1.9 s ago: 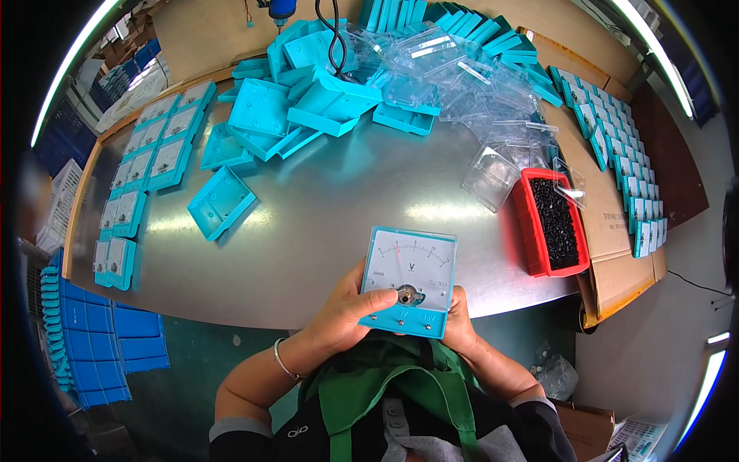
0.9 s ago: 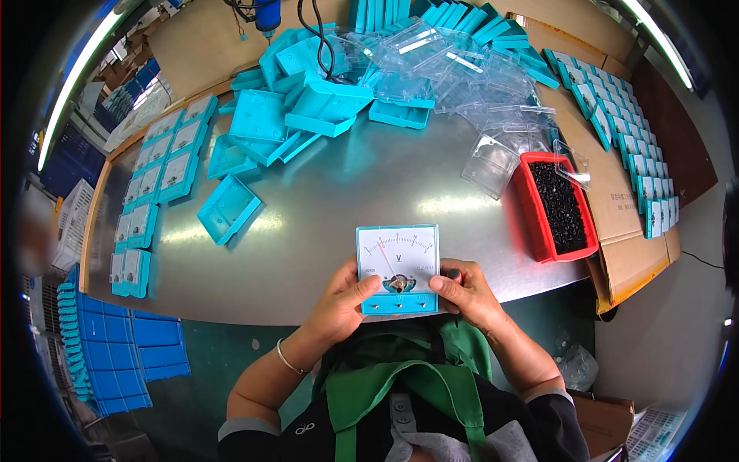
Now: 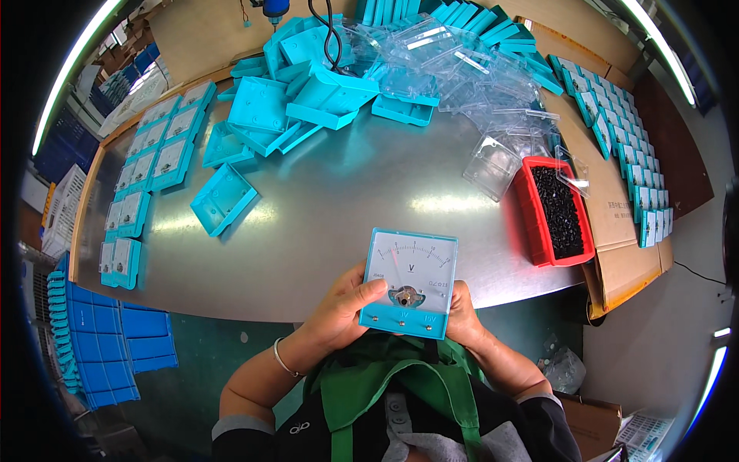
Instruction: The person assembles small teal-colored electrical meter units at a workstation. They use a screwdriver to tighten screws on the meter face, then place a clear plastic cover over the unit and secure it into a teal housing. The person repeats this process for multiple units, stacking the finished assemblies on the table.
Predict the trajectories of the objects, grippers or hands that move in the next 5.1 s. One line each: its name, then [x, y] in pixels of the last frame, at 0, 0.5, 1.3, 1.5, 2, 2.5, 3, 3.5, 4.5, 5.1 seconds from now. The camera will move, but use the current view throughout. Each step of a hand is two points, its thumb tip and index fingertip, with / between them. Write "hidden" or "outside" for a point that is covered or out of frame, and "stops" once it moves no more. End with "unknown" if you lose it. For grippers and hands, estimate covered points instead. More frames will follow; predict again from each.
teal voltmeter unit: [409, 283] [412, 284] [343, 211] [351, 223] [355, 238] [346, 263] [350, 261] [380, 260] [237, 227] [163, 197]
red-handled screwdriver: hidden hidden [388, 247] [423, 139] [484, 201] [463, 245] [437, 290] [428, 268] [372, 258] [514, 223]
teal plastic housing: [404, 107] [404, 107] [404, 107] [404, 107] [415, 181] [408, 222] [393, 241] [399, 256] [254, 235] [172, 202]
left hand: [383, 279]/[401, 264] [384, 283]/[405, 266] [357, 227]/[314, 173] [344, 223]/[339, 173] [343, 241]/[349, 187] [337, 265]/[343, 207] [356, 266]/[351, 204] [390, 289]/[364, 209] [250, 254]/[247, 232] [164, 231]/[159, 194]
right hand: [410, 308]/[407, 298] [409, 315]/[407, 303] [369, 245]/[377, 227] [408, 146]/[417, 132] [453, 167]/[453, 180] [413, 263]/[411, 209] [413, 272]/[398, 221] [411, 303]/[398, 225] [338, 224]/[326, 225] [490, 219]/[483, 199]

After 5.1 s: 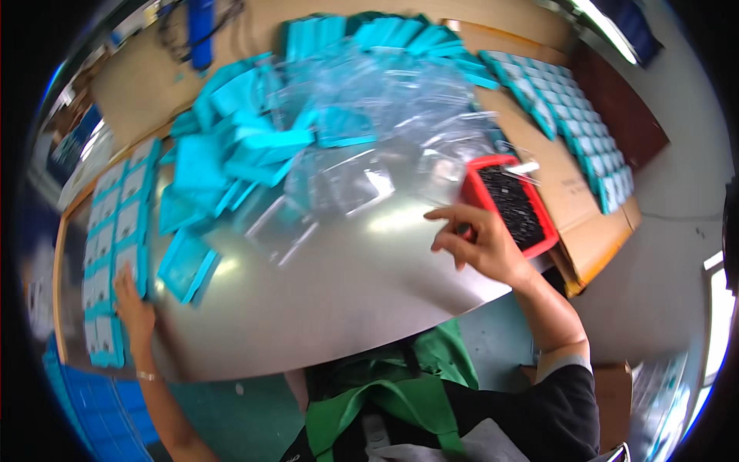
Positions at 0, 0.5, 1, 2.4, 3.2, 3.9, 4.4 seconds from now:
red-handled screwdriver: [470, 234] [470, 233] [469, 231] [356, 222] [421, 253] [409, 283] hidden
teal voltmeter unit: [543, 119] [545, 119] [432, 174] [281, 296] [265, 279] [254, 258] [300, 259]
clear plastic cover: [281, 229] [281, 229] [281, 229] [281, 229] [385, 251] [349, 274] [362, 265]
left hand: [136, 301]/[124, 265] [247, 328]/[236, 299] [336, 273]/[362, 256] [285, 314]/[281, 295] [260, 297]/[256, 279] [247, 281]/[245, 260] [296, 276]/[295, 257]
right hand: [445, 236]/[435, 217] [529, 140]/[537, 132] [470, 224]/[459, 194] [343, 222]/[331, 215] [417, 281]/[404, 249] [371, 315]/[357, 272] [516, 217]/[515, 212]

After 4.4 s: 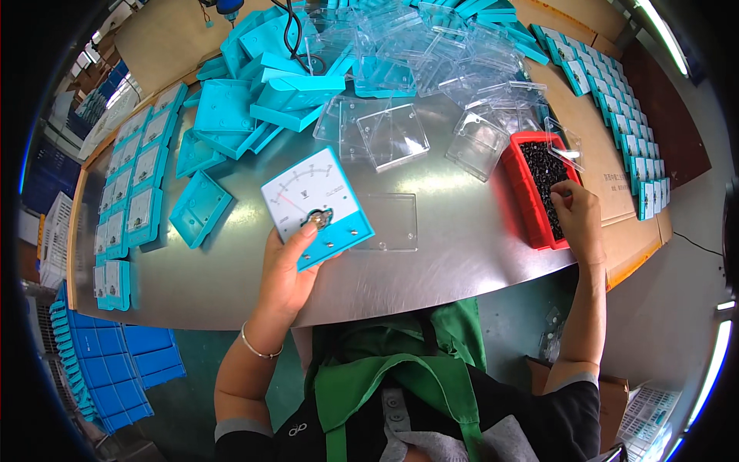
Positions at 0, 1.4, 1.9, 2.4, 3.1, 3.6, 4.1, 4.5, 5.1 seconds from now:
red-handled screwdriver: hidden [429, 239] [410, 202] [425, 205] [420, 210] [453, 191] [423, 235] [414, 239] hidden
teal voltmeter unit: [316, 208] [317, 210] [310, 209] [348, 194] [342, 196] [311, 210] [356, 243] [366, 248] [379, 263]
clear plastic cover: [385, 222] [385, 222] [384, 213] [387, 217] [387, 217] [387, 217] [368, 224] [365, 233] [380, 251]
small black screw: hidden hidden hidden [388, 236] [388, 236] [388, 236] [368, 251] hidden hidden
left hand: [311, 227]/[314, 207] [310, 224]/[314, 206] [301, 220]/[306, 201] [337, 201]/[348, 187] [338, 202]/[345, 190] [317, 227]/[311, 206] [311, 238]/[348, 232] [314, 241]/[358, 237] [366, 288]/[372, 251]
right hand: [553, 199]/[553, 194] [402, 250]/[401, 246] [392, 225]/[381, 188] [408, 186]/[397, 178] [397, 193]/[398, 187] [415, 189]/[416, 168] [399, 269]/[388, 217] [392, 273]/[379, 225] [398, 285]/[386, 274]

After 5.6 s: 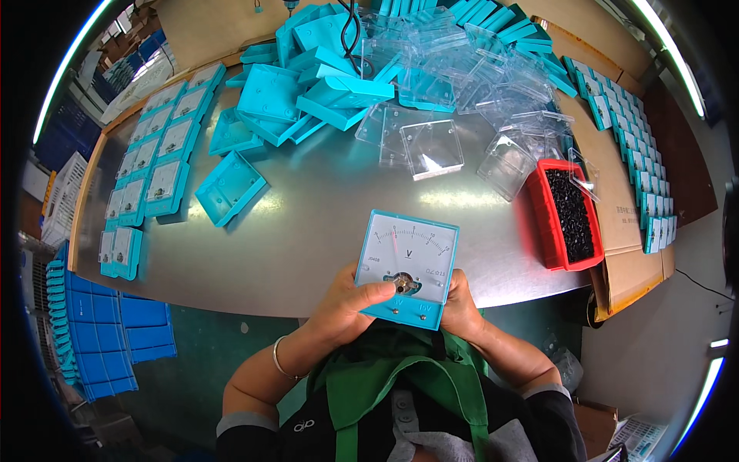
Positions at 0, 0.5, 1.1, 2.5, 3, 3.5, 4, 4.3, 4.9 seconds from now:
red-handled screwdriver: hidden [428, 266] [292, 206] [415, 298] [395, 280] [410, 265] [382, 251] [418, 256] [462, 258]
teal voltmeter unit: [406, 269] [366, 255] [207, 276] [321, 270] [335, 270] [354, 241] [262, 271] [160, 247] [154, 238]
clear plastic cover: [409, 258] [371, 244] [181, 278] [305, 258] [326, 271] [345, 249] [258, 264] [155, 242] [152, 234]
teal plastic housing: [230, 188] [230, 188] [228, 188] [365, 246] [357, 260] [368, 230] [283, 272] [171, 248] [161, 246]
left hand: [391, 287]/[403, 259] [361, 281]/[355, 237] [201, 299]/[181, 244] [334, 275]/[314, 211] [369, 309]/[329, 216] [382, 281]/[341, 222] [296, 303]/[285, 273] [174, 267]/[161, 243] [226, 254]/[212, 225]
right hand: [405, 300]/[400, 289] [403, 279]/[398, 270] [259, 221]/[249, 209] [384, 268]/[369, 222] [373, 322]/[365, 228] [378, 287]/[387, 223] [356, 262]/[357, 235] [401, 266]/[391, 240] [631, 227]/[638, 230]

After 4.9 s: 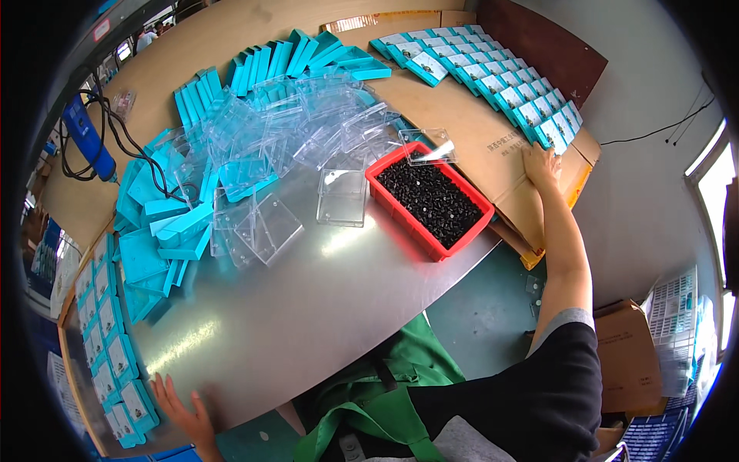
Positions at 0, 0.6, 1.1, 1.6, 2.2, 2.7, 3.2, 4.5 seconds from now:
red-handled screwdriver: [323, 318] [360, 298] [269, 308] [281, 325] [328, 302] [357, 288] hidden [328, 290]
teal voltmeter unit: [551, 137] [256, 286] [220, 361] [235, 365] [232, 346] [223, 338] [215, 333] [188, 333]
clear plastic cover: [342, 196] [342, 196] [342, 196] [342, 196] [341, 203] [304, 302] [302, 309] [302, 309]
left hand: [186, 394]/[164, 378] [262, 322]/[276, 295] [257, 345]/[255, 323] [286, 353]/[267, 326] [260, 357]/[227, 328] [267, 332]/[259, 312] [257, 330]/[251, 309] [244, 313]/[250, 297]
right hand: [522, 148]/[533, 144] [359, 279]/[331, 260] [263, 286]/[254, 278] [272, 297]/[265, 292] [341, 252]/[338, 237] [342, 292]/[329, 287] [440, 206]/[443, 200] [322, 324]/[319, 317]

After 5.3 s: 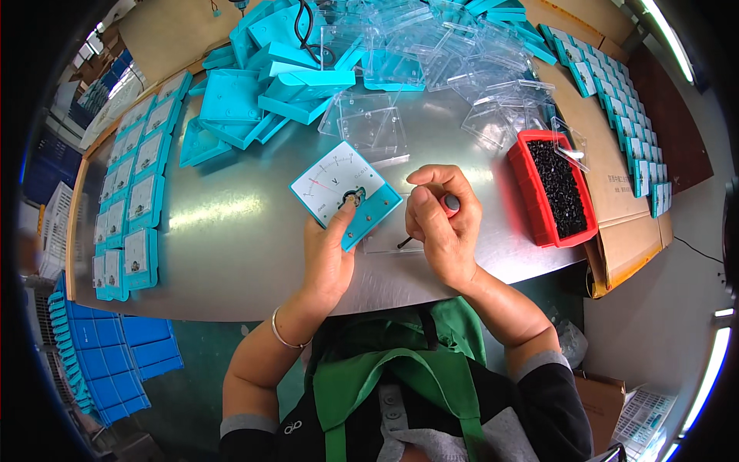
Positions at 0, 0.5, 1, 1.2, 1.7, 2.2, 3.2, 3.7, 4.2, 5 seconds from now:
red-handled screwdriver: [436, 215] [440, 227] [435, 232] [433, 222] [465, 223] [426, 238] hidden hidden hidden [355, 236]
teal voltmeter unit: [345, 195] [347, 194] [343, 194] [335, 201] [353, 236] [369, 243] [386, 257] [379, 262] [375, 261] [318, 206]
clear plastic cover: [395, 225] [395, 225] [395, 225] [395, 225] [413, 201] [371, 227] [388, 243] [382, 248] [377, 248] [299, 202]
small black screw: [400, 246] [400, 246] [400, 246] [400, 246] [412, 222] hidden hidden hidden hidden hidden
left hand: [350, 203]/[351, 190] [349, 202]/[355, 192] [348, 204]/[351, 193] [339, 215]/[337, 200] [326, 236]/[346, 225] [316, 230]/[359, 229] [364, 276]/[380, 245] [356, 277]/[375, 251] [349, 276]/[367, 252] [333, 226]/[287, 165]
right hand: [415, 192]/[412, 180] [420, 210]/[417, 198] [409, 221]/[405, 220] [412, 211]/[405, 204] [433, 250]/[430, 196] [402, 269]/[389, 220] [396, 281]/[387, 271] [390, 282]/[379, 274] [381, 287]/[374, 276] [342, 238]/[354, 214]

